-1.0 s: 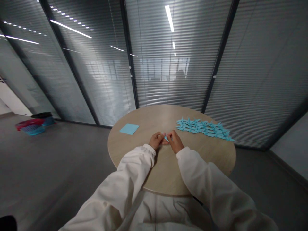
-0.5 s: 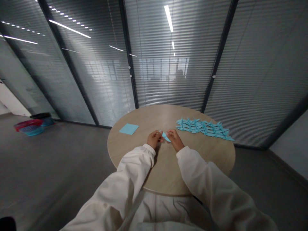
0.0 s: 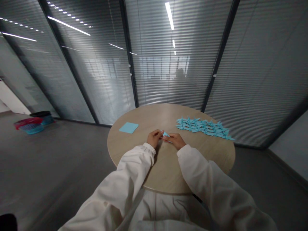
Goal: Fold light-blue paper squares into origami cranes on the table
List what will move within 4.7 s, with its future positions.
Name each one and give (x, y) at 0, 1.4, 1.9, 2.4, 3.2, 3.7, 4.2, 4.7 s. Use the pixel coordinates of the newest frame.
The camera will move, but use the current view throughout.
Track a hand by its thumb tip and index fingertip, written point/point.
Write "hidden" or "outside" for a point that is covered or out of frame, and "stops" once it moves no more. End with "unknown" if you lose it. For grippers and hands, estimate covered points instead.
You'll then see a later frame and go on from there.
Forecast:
light-blue origami crane: (166, 135) (165, 135) (168, 130) stops
left hand: (164, 132)/(163, 135) (167, 135)/(165, 133) (166, 133)/(164, 134) (166, 134)/(165, 135) (168, 135)/(167, 138) stops
right hand: (164, 137)/(164, 140) (169, 135)/(168, 136) (166, 136)/(169, 127) (168, 134)/(170, 124) (170, 133)/(173, 124) (169, 133)/(171, 128) (167, 133)/(167, 135) (168, 133)/(168, 134)

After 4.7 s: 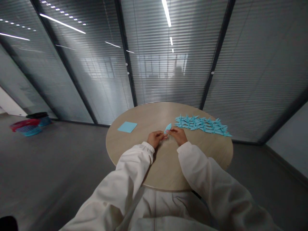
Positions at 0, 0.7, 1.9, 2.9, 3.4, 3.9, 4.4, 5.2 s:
light-blue origami crane: (168, 128) (165, 135) (166, 131) (163, 136) stops
left hand: (168, 135)/(167, 137) (164, 130)/(165, 134) (167, 133)/(166, 136) (166, 133)/(164, 135) (163, 130)/(162, 134) stops
right hand: (167, 131)/(167, 132) (166, 134)/(164, 134) (165, 137)/(169, 134) (162, 138)/(163, 142) (161, 138)/(164, 141) (162, 138)/(164, 137) stops

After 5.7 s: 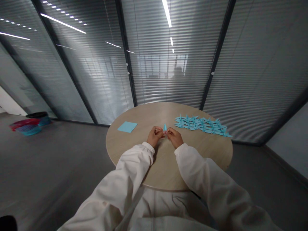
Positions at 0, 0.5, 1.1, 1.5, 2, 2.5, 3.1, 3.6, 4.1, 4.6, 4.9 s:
light-blue origami crane: (165, 128) (165, 129) (166, 131) (166, 133) (166, 135) (164, 132) stops
left hand: (166, 132)/(162, 130) (165, 133)/(162, 130) (167, 135)/(162, 130) (168, 136)/(164, 132) (169, 137)/(164, 133) (163, 132)/(159, 130) (161, 131)/(160, 130) (162, 130)/(162, 130) (162, 129)/(161, 131) (160, 129)/(158, 131) (158, 130)/(158, 130)

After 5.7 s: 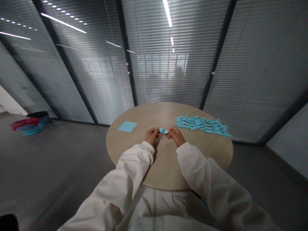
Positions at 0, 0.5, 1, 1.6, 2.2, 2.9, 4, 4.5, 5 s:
left hand: (160, 128)/(160, 131) (163, 130)/(163, 130) (159, 128)/(159, 131) (165, 131)/(162, 128) (161, 130)/(160, 129) (155, 128)/(157, 124) (163, 133)/(162, 133) stops
right hand: (167, 131)/(169, 132) (164, 137)/(164, 136) (164, 136)/(164, 136) (164, 136)/(164, 136) (164, 135)/(164, 135) (169, 130)/(169, 132) (166, 132)/(166, 131) (165, 136)/(164, 134) (166, 136)/(164, 133)

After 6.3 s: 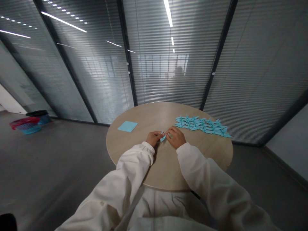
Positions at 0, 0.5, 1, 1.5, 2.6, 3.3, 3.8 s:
light-blue origami crane: (163, 137) (163, 138) (163, 138) (162, 135) (162, 135) (164, 134) (174, 115)
left hand: (166, 135)/(165, 135) (166, 135)/(166, 136) (166, 134)/(166, 136) (164, 132)/(164, 133) (166, 132)/(164, 134) (163, 131)/(161, 133) (159, 134)/(157, 133)
right hand: (166, 134)/(166, 135) (167, 135)/(166, 136) (167, 135)/(166, 135) (166, 134)/(162, 132) (167, 134)/(166, 136) (166, 131)/(167, 134) (177, 116)/(178, 114)

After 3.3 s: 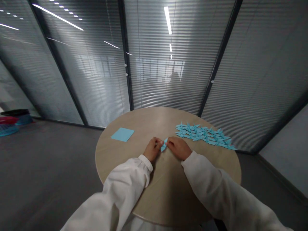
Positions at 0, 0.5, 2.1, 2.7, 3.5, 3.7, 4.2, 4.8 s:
light-blue origami crane: (165, 145) (174, 122) (175, 125) (175, 125) (171, 122) (161, 132) (160, 139) (161, 141)
left hand: (164, 142)/(161, 143) (160, 145)/(157, 143) (160, 148)/(158, 144) (156, 156)/(156, 146) (158, 146)/(158, 140) (156, 135)/(155, 136) (161, 141)/(159, 140) (160, 142)/(159, 141)
right hand: (167, 141)/(168, 145) (177, 123)/(178, 121) (182, 110)/(183, 112) (177, 145)/(174, 140) (175, 121)/(172, 121) (164, 128)/(162, 127) (162, 137)/(163, 138) (166, 140)/(165, 142)

